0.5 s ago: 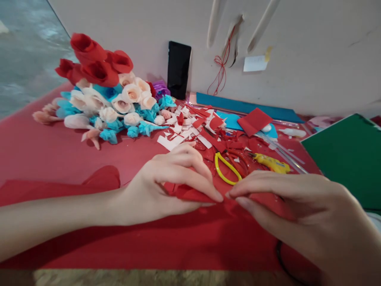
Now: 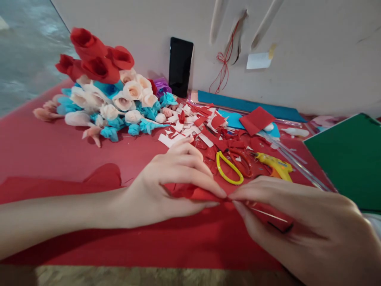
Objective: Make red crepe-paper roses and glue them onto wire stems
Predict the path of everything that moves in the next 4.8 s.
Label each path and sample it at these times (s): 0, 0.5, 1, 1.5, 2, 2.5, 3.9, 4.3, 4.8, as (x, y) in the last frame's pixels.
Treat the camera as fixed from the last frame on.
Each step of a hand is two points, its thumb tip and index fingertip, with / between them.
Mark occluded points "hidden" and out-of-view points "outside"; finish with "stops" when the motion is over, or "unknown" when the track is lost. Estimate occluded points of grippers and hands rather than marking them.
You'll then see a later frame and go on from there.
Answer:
red crepe-paper rose on wire stem: (201, 194) (198, 185) (199, 182) (198, 181) (198, 181) (196, 174) (226, 136) (235, 132) (235, 129)
left hand: (217, 200)/(222, 198) (214, 195)/(221, 190) (211, 191)/(218, 187) (211, 191)/(218, 185) (212, 191)/(219, 185) (211, 187)/(216, 179) (207, 173)/(188, 177) (206, 171)/(197, 185) (207, 178)/(192, 181)
right hand: (252, 201)/(240, 207) (250, 180)/(243, 183) (238, 190)/(233, 196) (236, 190)/(231, 197) (239, 175)/(237, 178) (239, 158)/(234, 164) (213, 159)/(209, 182) (216, 156)/(234, 186) (217, 160)/(216, 170)

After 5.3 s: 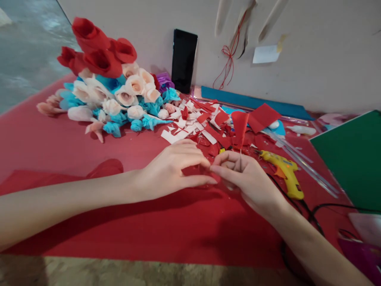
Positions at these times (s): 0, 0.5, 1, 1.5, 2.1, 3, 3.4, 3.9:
red crepe-paper rose on wire stem: (240, 128) (240, 129) (268, 127) (222, 139) (224, 144) (279, 144) (279, 145) (238, 143)
left hand: (214, 181)/(209, 173) (208, 169)/(205, 177) (206, 167)/(197, 174) (214, 183)/(222, 175) (216, 190)/(221, 192) (204, 161)/(208, 161) (200, 159)/(207, 161) (198, 156)/(206, 152)
right hand: (210, 166)/(215, 168) (212, 165)/(217, 171) (213, 169)/(220, 163) (212, 170)/(221, 193) (217, 188)/(214, 205) (209, 177)/(211, 176) (216, 161)/(215, 166) (216, 154)/(211, 160)

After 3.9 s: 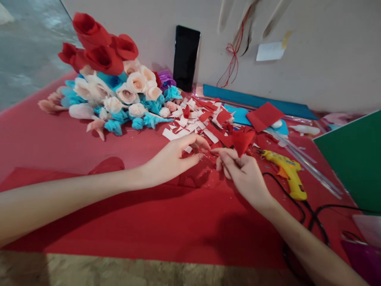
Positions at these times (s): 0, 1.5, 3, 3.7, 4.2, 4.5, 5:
red crepe-paper rose on wire stem: (241, 142) (235, 132) (220, 175) (226, 186) (226, 182) (227, 174) (232, 162)
left hand: (200, 155)/(208, 151) (210, 156)/(215, 142) (225, 185)/(234, 164) (224, 188)/(216, 190) (223, 185)/(213, 187) (199, 133)/(199, 140) (193, 135)/(190, 143)
right hand: (218, 153)/(213, 159) (220, 152)/(210, 159) (219, 185)/(215, 188) (224, 180)/(214, 180) (225, 180)/(216, 177) (229, 173)/(217, 169) (234, 164)/(226, 162)

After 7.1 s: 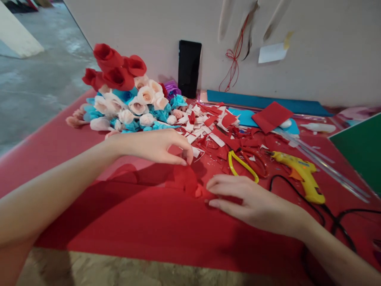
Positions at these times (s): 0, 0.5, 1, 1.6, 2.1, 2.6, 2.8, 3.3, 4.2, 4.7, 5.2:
red crepe-paper rose on wire stem: (202, 192) (227, 152) (220, 164) (219, 172) (214, 164) (211, 157) (213, 158) (213, 158) (229, 161) (226, 162) (230, 167)
red crepe-paper petal: (185, 176) (210, 160) (218, 148) (232, 169) (234, 166) (232, 161) (233, 159) (234, 159) (243, 159) (238, 161) (248, 169)
left hand: (187, 162)/(189, 166) (212, 147)/(220, 143) (214, 153)/(213, 172) (226, 187)/(241, 176) (226, 177)/(241, 171) (224, 171)/(233, 169) (225, 170)/(234, 165) (224, 170)/(235, 168) (231, 186)/(236, 165) (231, 184)/(231, 174) (222, 191)/(234, 162)
right hand: (211, 203)/(209, 206) (226, 170)/(217, 174) (224, 180)/(219, 197) (222, 181)/(226, 203) (226, 178)/(218, 165) (229, 175)/(217, 175) (229, 174)/(222, 181) (225, 177)/(217, 172) (231, 182)/(226, 191) (226, 186)/(218, 193) (226, 192)/(217, 198)

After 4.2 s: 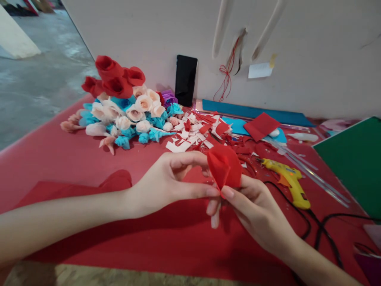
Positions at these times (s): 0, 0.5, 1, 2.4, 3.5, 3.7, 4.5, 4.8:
red crepe-paper rose on wire stem: (219, 168) (216, 170) (220, 175) hidden (222, 197) (222, 199) (212, 191) (210, 190)
red crepe-paper petal: (231, 167) (226, 169) (234, 176) hidden (227, 198) (227, 200) (219, 193) (219, 191)
left hand: (220, 192)/(224, 173) (220, 190)/(221, 181) (212, 197)/(223, 170) (210, 199)/(231, 191) (208, 201)/(213, 208) (209, 203)/(211, 207) (208, 198)/(208, 201) (209, 195)/(208, 197)
right hand: (221, 188)/(216, 197) (216, 193)/(209, 199) (216, 198)/(207, 203) (227, 209)/(224, 216) (220, 207)/(222, 217) (220, 210)/(225, 222) (223, 187)/(225, 197) (220, 195)/(219, 198)

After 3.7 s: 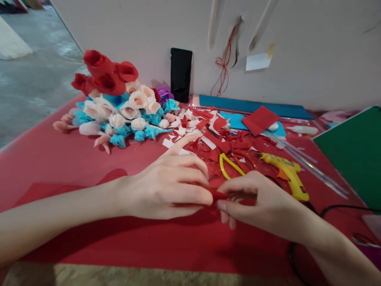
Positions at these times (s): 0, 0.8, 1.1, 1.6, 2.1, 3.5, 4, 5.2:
red crepe-paper rose on wire stem: (218, 195) (208, 187) (206, 185) (206, 188) (206, 190) (207, 183) (216, 160) (228, 143)
red crepe-paper petal: (223, 195) (215, 188) (216, 186) (217, 190) (217, 192) (214, 185) (226, 156) (233, 142)
yellow hot glue gun: (288, 169) (288, 169) (288, 169) (288, 169) (288, 169) (311, 159) (308, 156) (306, 162)
left hand: (204, 199)/(207, 203) (203, 194)/(203, 197) (205, 191)/(204, 193) (203, 196)/(205, 199) (203, 197)/(207, 201) (203, 187)/(207, 190) (222, 161)/(220, 163) (236, 146)/(232, 146)
right hand: (216, 205)/(221, 217) (219, 183)/(221, 192) (216, 190)/(216, 194) (215, 198)/(217, 206) (216, 201)/(218, 208) (302, 174)/(307, 164) (295, 164)/(295, 169) (300, 165)/(288, 164)

